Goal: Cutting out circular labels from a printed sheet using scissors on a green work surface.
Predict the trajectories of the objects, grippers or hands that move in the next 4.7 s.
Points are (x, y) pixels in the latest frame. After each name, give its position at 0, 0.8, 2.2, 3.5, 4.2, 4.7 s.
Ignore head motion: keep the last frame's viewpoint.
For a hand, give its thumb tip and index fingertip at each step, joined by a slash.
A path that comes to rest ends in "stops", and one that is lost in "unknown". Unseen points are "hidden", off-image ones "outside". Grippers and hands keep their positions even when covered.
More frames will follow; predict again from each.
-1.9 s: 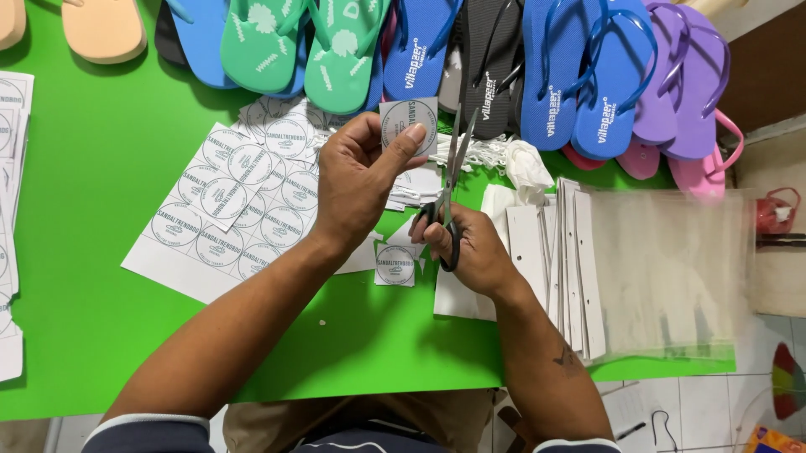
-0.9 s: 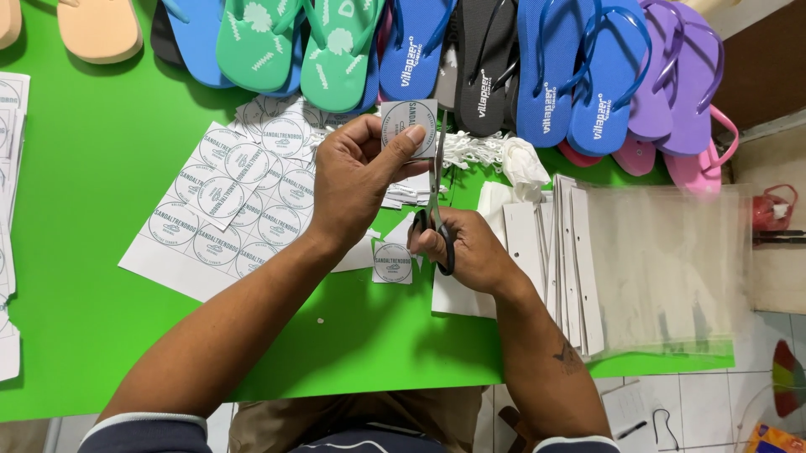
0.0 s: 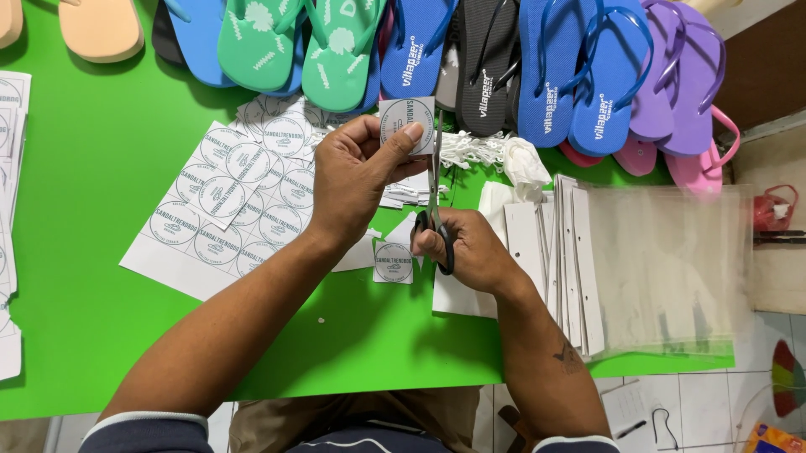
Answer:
black-handled scissors: (433, 198) (433, 198) (430, 196) (431, 195) (432, 195) (447, 187)

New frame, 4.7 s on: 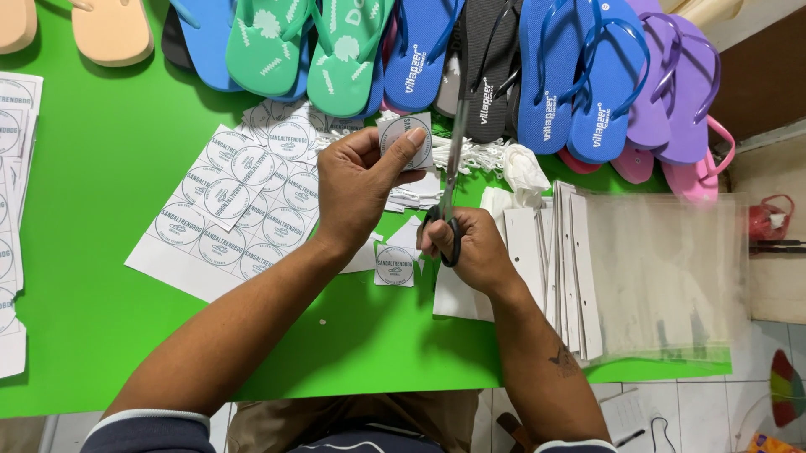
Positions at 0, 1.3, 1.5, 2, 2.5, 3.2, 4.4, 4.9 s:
black-handled scissors: (448, 191) (554, 194) (548, 192) (538, 183) (444, 193) (434, 203) stops
square paper label with round logo: (404, 142) (443, 188) (446, 177) (443, 168) (413, 122) stops
left hand: (420, 136)/(416, 138) (444, 199)/(437, 195) (438, 182)/(431, 181) (448, 175)/(439, 179) (416, 127)/(411, 143) stops
right hand: (424, 221)/(421, 246) (468, 185)/(502, 178) (461, 189)/(497, 179) (462, 185)/(482, 177) (416, 228)/(408, 239) (412, 236)/(412, 258) stops

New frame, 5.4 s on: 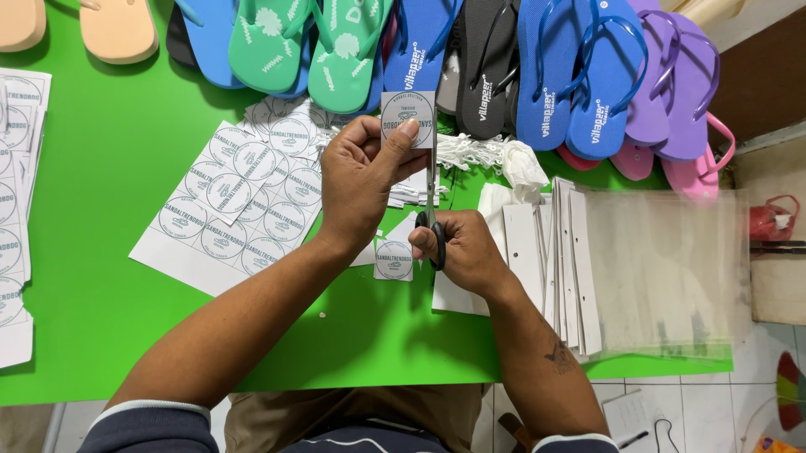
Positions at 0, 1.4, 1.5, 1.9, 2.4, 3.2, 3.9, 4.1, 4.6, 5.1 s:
black-handled scissors: (431, 194) (549, 188) (548, 187) (438, 195) (425, 207) (438, 192) stops
square paper label with round logo: (408, 120) (447, 159) (446, 163) (386, 116) (398, 131) (417, 153) stops
left hand: (413, 122)/(409, 136) (453, 165)/(444, 173) (463, 170)/(451, 163) (403, 97)/(396, 108) (415, 112)/(407, 125) (429, 139)/(420, 150) stops
right hand: (405, 226)/(411, 256) (465, 185)/(466, 186) (461, 187)/(463, 188) (419, 246)/(400, 241) (410, 247)/(399, 263) (415, 235)/(411, 250) (415, 229)/(411, 249) (415, 228)/(412, 251) stops

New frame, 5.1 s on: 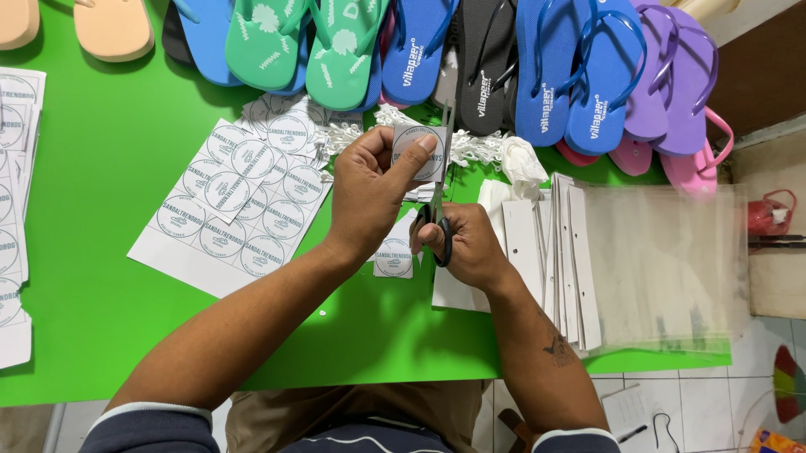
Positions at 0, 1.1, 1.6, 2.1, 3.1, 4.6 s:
black-handled scissors: (438, 187) (533, 191) (578, 188) (561, 189) (509, 174) (432, 198)
square paper label with round logo: (418, 152) (424, 159) (462, 163) (451, 144) (423, 134) (412, 125)
left hand: (430, 139)/(422, 150) (438, 147)/(428, 149) (456, 176)/(444, 176) (447, 161)/(438, 165) (430, 139)/(421, 147) (419, 125)/(413, 132)
right hand: (413, 220)/(415, 252) (438, 196)/(471, 175) (518, 159)/(530, 162) (480, 174)/(506, 164) (480, 193)/(435, 179) (407, 223)/(403, 248)

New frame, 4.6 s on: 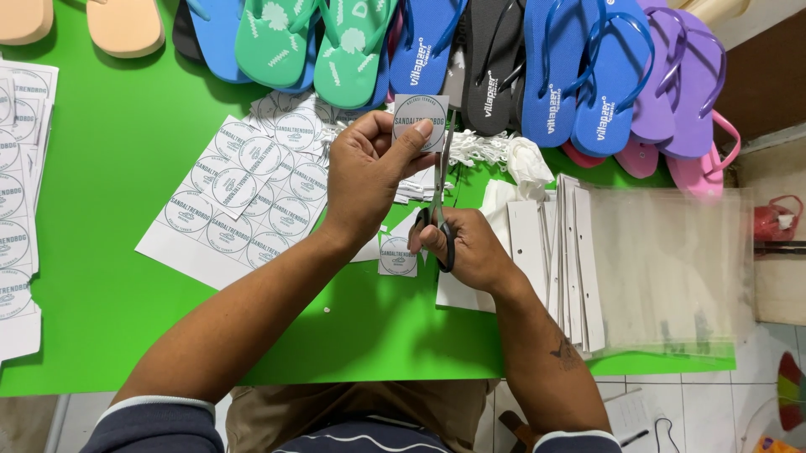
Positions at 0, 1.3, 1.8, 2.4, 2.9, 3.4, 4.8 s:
black-handled scissors: (438, 196) (438, 194) (437, 193) (436, 193) (436, 190) (466, 181) (481, 180)
square paper label with round logo: (419, 123) (417, 123) (417, 122) (416, 121) (412, 122) (411, 129) (294, 148)
left hand: (427, 123)/(420, 131) (423, 124)/(419, 132) (424, 122)/(418, 131) (424, 119)/(417, 131) (425, 119)/(418, 125) (422, 116)/(419, 122) (313, 117)/(292, 106)
right hand: (413, 221)/(408, 245) (412, 217)/(411, 252) (409, 218)/(411, 254) (407, 219)/(411, 254) (409, 221)/(415, 255) (441, 210)/(412, 215) (457, 216)/(422, 218)

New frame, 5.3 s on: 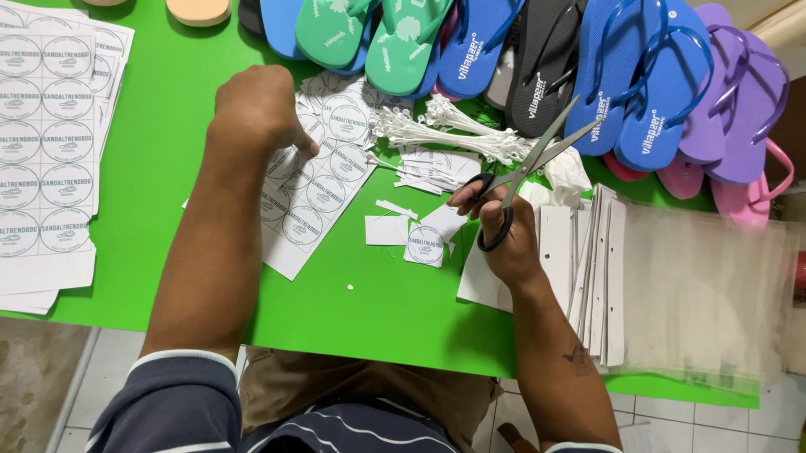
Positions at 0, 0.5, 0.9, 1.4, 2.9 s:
paper strip of two round labels: (287, 161) (284, 140) (298, 132) (303, 116) (302, 126)
printed sheet of round labels: (290, 200) (266, 199) stops
left hand: (318, 159)/(278, 120) (297, 154)/(285, 123) (334, 99)/(295, 108) (320, 85)/(299, 105) (326, 99)/(292, 108)
right hand: (492, 205)/(454, 209) (486, 206)/(454, 207) (485, 207)/(456, 209) (480, 209)/(451, 209) (476, 210)/(446, 210)

